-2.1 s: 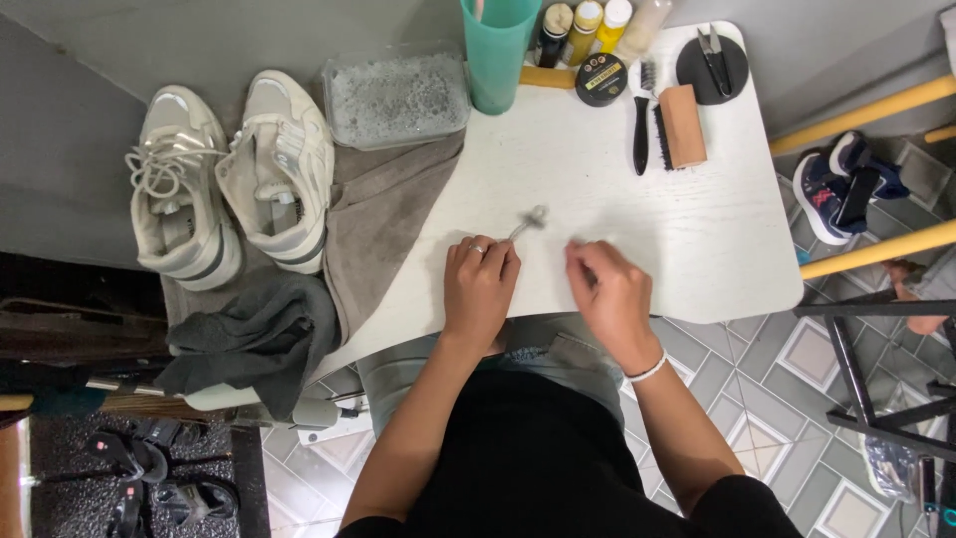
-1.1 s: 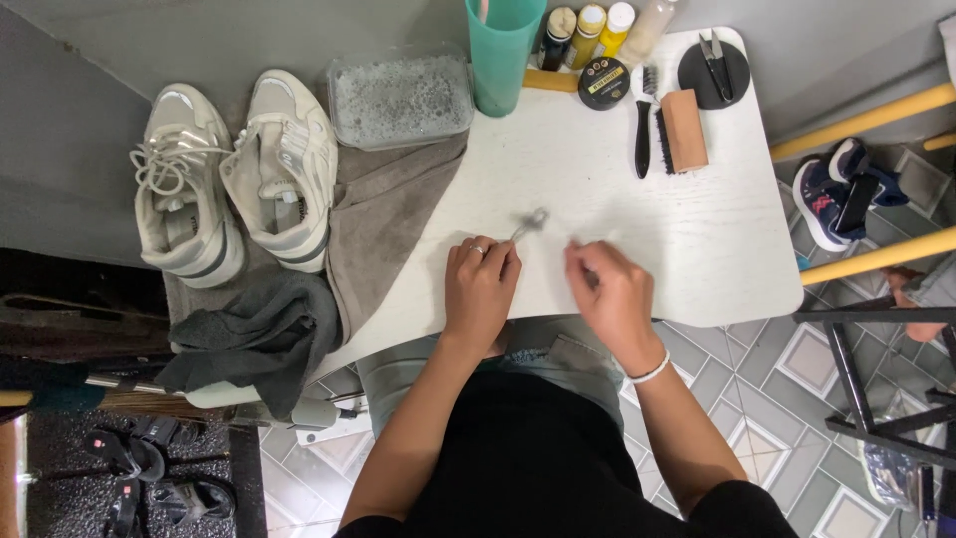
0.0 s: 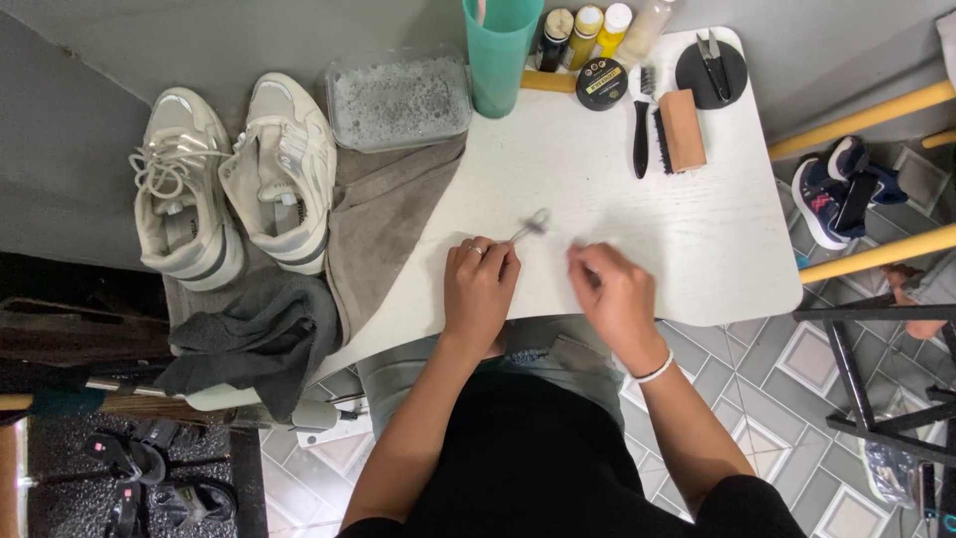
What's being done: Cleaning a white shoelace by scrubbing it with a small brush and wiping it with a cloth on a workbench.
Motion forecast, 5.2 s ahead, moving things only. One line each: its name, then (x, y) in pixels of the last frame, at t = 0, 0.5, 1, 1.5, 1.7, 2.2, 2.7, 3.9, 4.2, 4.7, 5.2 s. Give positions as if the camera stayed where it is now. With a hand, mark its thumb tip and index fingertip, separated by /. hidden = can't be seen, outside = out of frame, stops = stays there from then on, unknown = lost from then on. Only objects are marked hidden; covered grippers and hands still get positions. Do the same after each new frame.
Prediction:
right hand: (571, 254)/(571, 267) (583, 244)/(584, 256) (584, 243)/(582, 256) (585, 239)/(584, 253) (578, 246)/(580, 257) (585, 240)/(586, 255) (572, 251)/(575, 269) (560, 258)/(557, 271) (566, 253)/(566, 265) (564, 256)/(566, 266) (569, 248)/(569, 261)

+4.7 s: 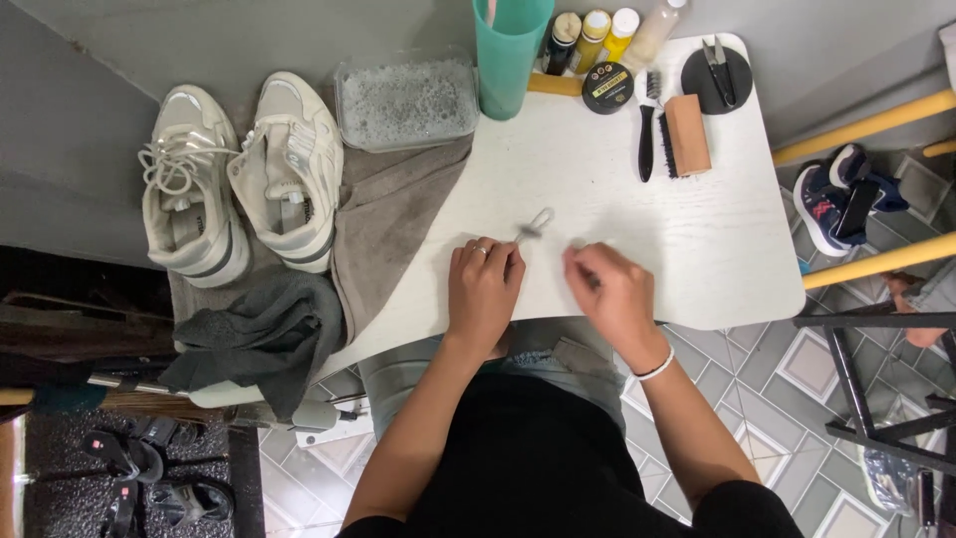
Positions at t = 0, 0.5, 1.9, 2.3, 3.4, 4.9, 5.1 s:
left hand: (516, 251)/(514, 248) (515, 251)/(514, 249) (513, 248)/(515, 244) (507, 248)/(511, 242) (508, 251)/(503, 226) (508, 250)/(503, 250) (508, 251)/(504, 250)

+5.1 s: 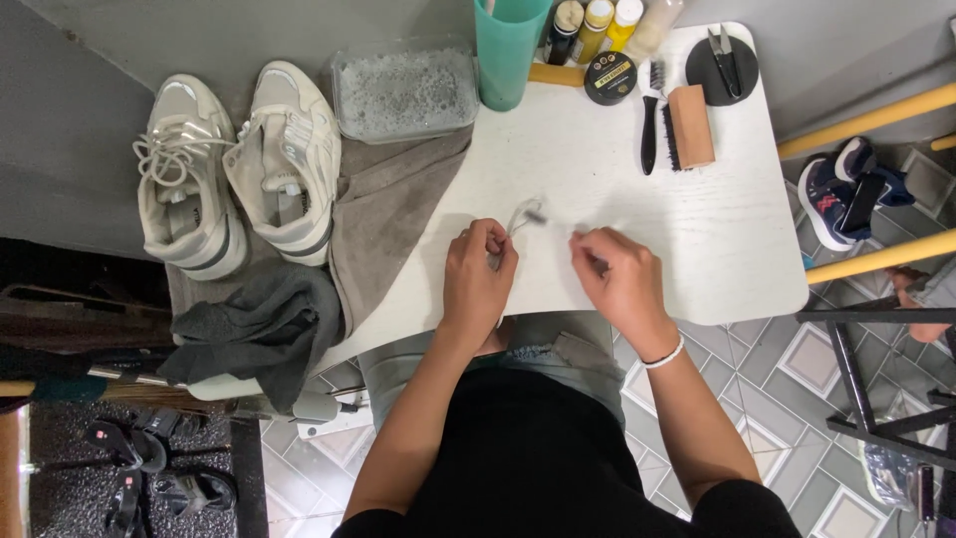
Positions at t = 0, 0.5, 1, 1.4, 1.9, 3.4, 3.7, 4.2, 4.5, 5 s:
clear toothbrush with dark bristles: (574, 233) (581, 226) (572, 230) (579, 226) (569, 234) (578, 224) (568, 232) (558, 247) (559, 248) (569, 234)
right hand: (572, 244)/(575, 253) (586, 239)/(582, 248) (575, 246)/(573, 251) (585, 239)/(580, 247) (573, 247)/(573, 251) (579, 239)/(579, 244) (569, 244)/(569, 249) (560, 257)/(560, 270) (563, 258)/(563, 271) (572, 244)/(571, 257)

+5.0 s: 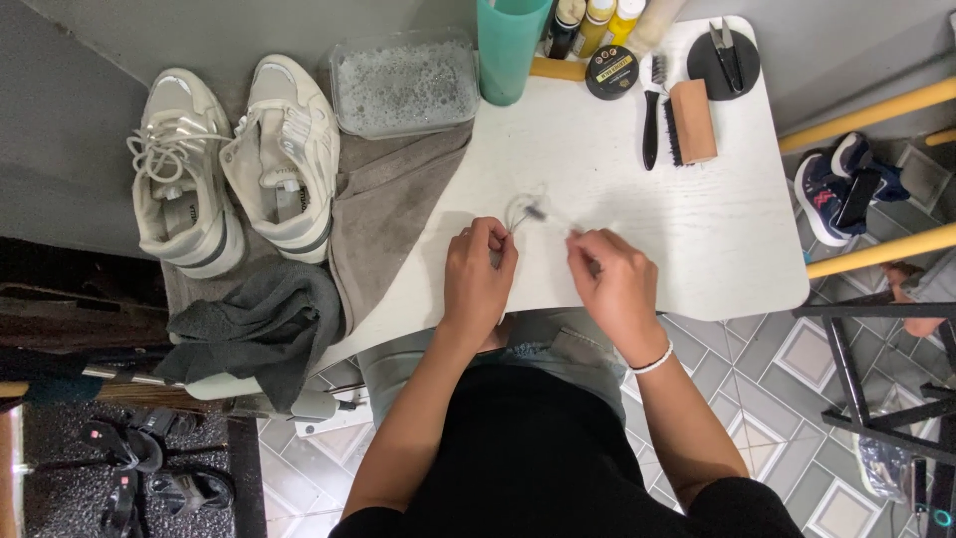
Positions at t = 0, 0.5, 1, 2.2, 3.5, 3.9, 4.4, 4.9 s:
clear toothbrush with dark bristles: (571, 230) (562, 236) (577, 223) (573, 239) (563, 246) (574, 233) (553, 243) (553, 239)
right hand: (574, 240)/(573, 254) (562, 244)/(561, 255) (580, 232)/(576, 245) (576, 252)/(578, 261) (569, 256)/(569, 269) (577, 244)/(577, 257) (553, 253)/(554, 266) (558, 249)/(558, 263)

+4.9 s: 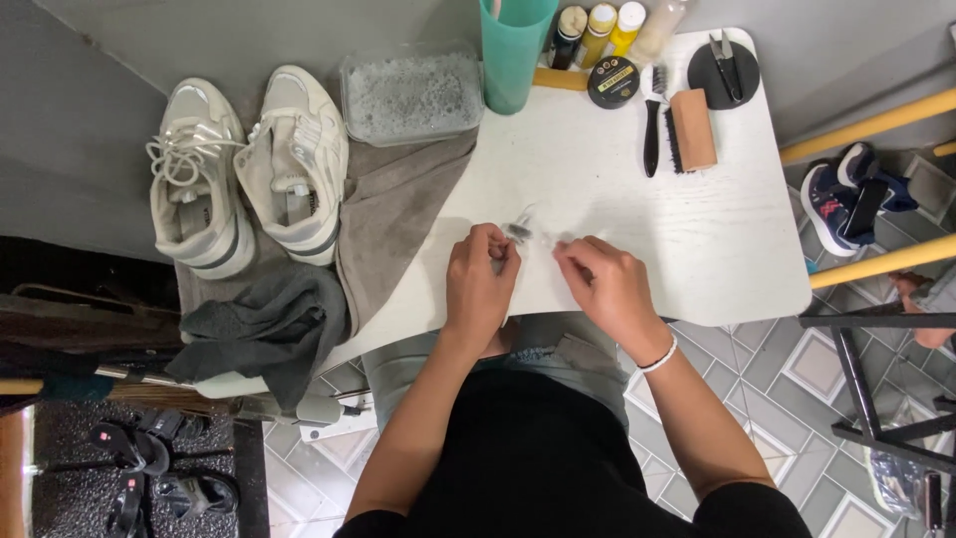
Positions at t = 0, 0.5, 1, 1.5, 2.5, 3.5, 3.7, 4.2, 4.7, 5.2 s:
clear toothbrush with dark bristles: (557, 244) (564, 242) (575, 237) (576, 227) (560, 240) (578, 225) (557, 245) (563, 245) (581, 228) (575, 236)
right hand: (562, 253)/(562, 267) (564, 251)/(563, 264) (578, 243)/(579, 245) (581, 234)/(578, 246) (559, 245)/(564, 264) (579, 233)/(580, 248) (553, 251)/(560, 266) (562, 254)/(565, 266) (587, 237)/(586, 256) (573, 244)/(575, 257)

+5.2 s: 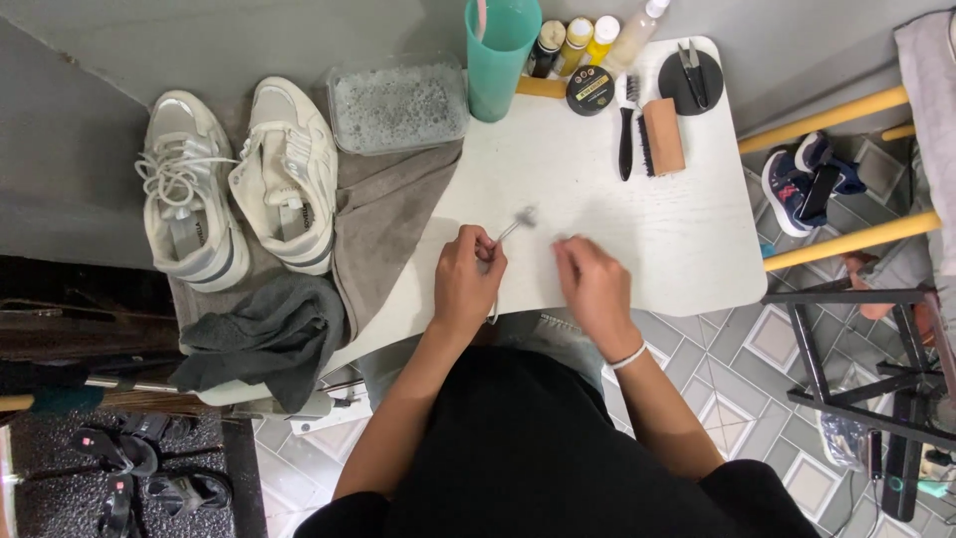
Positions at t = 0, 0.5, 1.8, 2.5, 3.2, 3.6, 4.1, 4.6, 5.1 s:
right hand: (556, 247)/(558, 258) (549, 250)/(550, 262) (562, 240)/(562, 258) (552, 249)/(552, 261) (564, 232)/(568, 245) (545, 250)/(550, 264) (548, 251)/(551, 266) (552, 248)/(554, 261) (577, 246)/(578, 255)

